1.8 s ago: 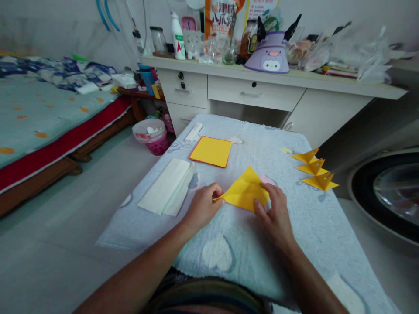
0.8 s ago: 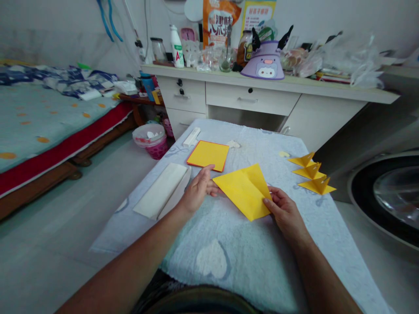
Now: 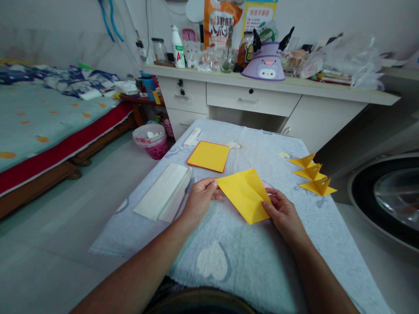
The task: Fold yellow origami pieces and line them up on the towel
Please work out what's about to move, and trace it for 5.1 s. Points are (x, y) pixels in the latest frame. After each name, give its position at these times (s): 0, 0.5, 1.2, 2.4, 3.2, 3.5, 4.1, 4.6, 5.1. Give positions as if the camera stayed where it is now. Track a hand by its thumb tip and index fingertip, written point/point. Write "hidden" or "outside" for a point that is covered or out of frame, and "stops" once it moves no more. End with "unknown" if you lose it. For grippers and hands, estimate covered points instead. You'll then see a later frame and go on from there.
left hand: (220, 182)/(222, 183) (222, 199)/(228, 197) (212, 216)/(220, 210) (214, 208)/(217, 209) (236, 254)/(238, 224) (234, 256)/(235, 221) (234, 257)/(237, 222) (217, 221)/(223, 210) (217, 209)/(219, 211)
right hand: (261, 202)/(262, 192) (268, 200)/(270, 185) (245, 212)/(243, 207) (250, 205)/(251, 191) (250, 206)/(250, 192) (250, 206)/(250, 192) (242, 220)/(232, 215) (236, 217)/(232, 213) (228, 211)/(233, 210)

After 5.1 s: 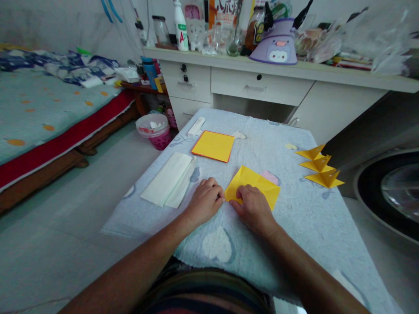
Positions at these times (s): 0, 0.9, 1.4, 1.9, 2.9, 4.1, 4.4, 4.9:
left hand: (222, 198)/(223, 200) (220, 197)/(221, 199) (215, 193)/(221, 195) (219, 197)/(219, 192) (241, 203)/(248, 188) (228, 191)/(241, 183) (236, 204)/(234, 205) (225, 198)/(229, 199)
right hand: (233, 200)/(237, 199) (230, 198)/(232, 197) (230, 198)/(231, 196) (232, 199)/(234, 194) (271, 189)/(267, 189) (261, 202)/(250, 195) (259, 203)/(248, 197) (253, 215)/(244, 208)

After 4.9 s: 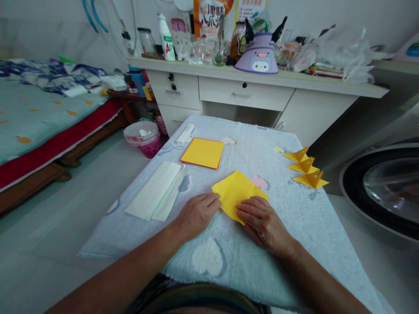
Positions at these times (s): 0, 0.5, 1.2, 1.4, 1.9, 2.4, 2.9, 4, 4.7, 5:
partly folded yellow origami paper: (237, 193) (234, 196) (233, 197) (233, 198) (233, 197) (232, 198) (233, 202) (236, 199) (232, 198) (232, 198)
left hand: (215, 206)/(220, 207) (215, 210)/(213, 214) (213, 210)/(212, 215) (214, 212)/(212, 216) (211, 211)/(213, 212) (210, 213)/(214, 195) (212, 214)/(218, 203) (202, 206)/(216, 201) (209, 207)/(217, 199) (211, 208)/(217, 199)
right hand: (243, 222)/(235, 216) (240, 222)/(238, 225) (245, 218)/(243, 213) (244, 222)/(246, 224) (246, 219)/(246, 219) (247, 225)/(250, 224) (247, 227)/(235, 213) (255, 207)/(257, 185) (248, 216)/(238, 207) (246, 220)/(237, 212)

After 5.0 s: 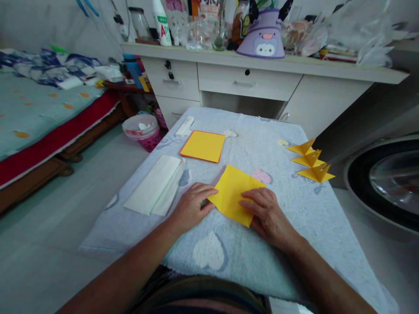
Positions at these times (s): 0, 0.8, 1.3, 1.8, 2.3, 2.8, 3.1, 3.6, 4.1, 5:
left hand: (212, 202)/(219, 193) (210, 203)/(212, 205) (210, 199)/(211, 202) (223, 223)/(230, 219) (229, 234)/(236, 216) (229, 236)/(233, 214) (229, 236)/(233, 213) (230, 236)/(232, 212) (231, 236)/(230, 210) (229, 233)/(230, 211)
right hand: (248, 215)/(239, 207) (245, 209)/(244, 216) (245, 202)/(247, 205) (244, 201)/(245, 202) (245, 200)/(246, 202) (244, 199)/(246, 201) (244, 198)/(246, 201) (245, 197)/(246, 200) (245, 197)/(246, 201) (253, 199)/(255, 206)

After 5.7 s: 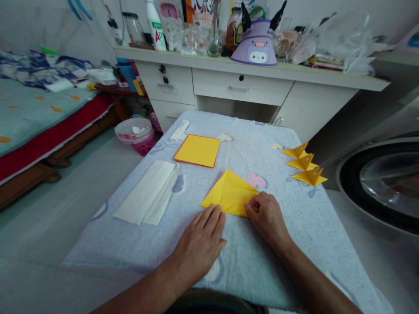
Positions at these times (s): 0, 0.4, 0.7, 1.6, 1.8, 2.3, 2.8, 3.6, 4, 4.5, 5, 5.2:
left hand: (225, 238)/(226, 216) (225, 238)/(226, 216) (230, 244)/(228, 214) (220, 236)/(219, 213) (203, 220)/(208, 209) (203, 204)/(205, 204) (199, 207)/(203, 205) (200, 204)/(203, 205) (200, 203)/(203, 205) (191, 203)/(201, 201) (204, 203)/(202, 201) (204, 203)/(202, 200)
right hand: (249, 205)/(250, 210) (249, 204)/(251, 207) (248, 204)/(243, 196) (224, 226)/(218, 208) (220, 227)/(215, 209) (217, 225)/(212, 210) (212, 230)/(208, 209) (211, 239)/(207, 212) stops

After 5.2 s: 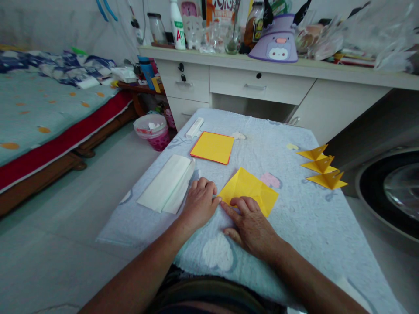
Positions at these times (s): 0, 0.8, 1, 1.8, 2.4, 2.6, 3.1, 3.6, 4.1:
left hand: (217, 198)/(215, 195) (215, 203)/(224, 199) (229, 223)/(238, 209) (228, 224)/(232, 209) (226, 223)/(232, 209) (227, 223)/(233, 209) (219, 220)/(221, 206) (225, 208)/(229, 195) (232, 215)/(235, 217)
right hand: (223, 232)/(221, 203) (236, 236)/(231, 208) (236, 236)/(232, 210) (265, 238)/(256, 215) (275, 236)/(270, 224) (251, 234)/(246, 215) (260, 238)/(255, 218) (267, 214)/(266, 199) (275, 212)/(265, 212)

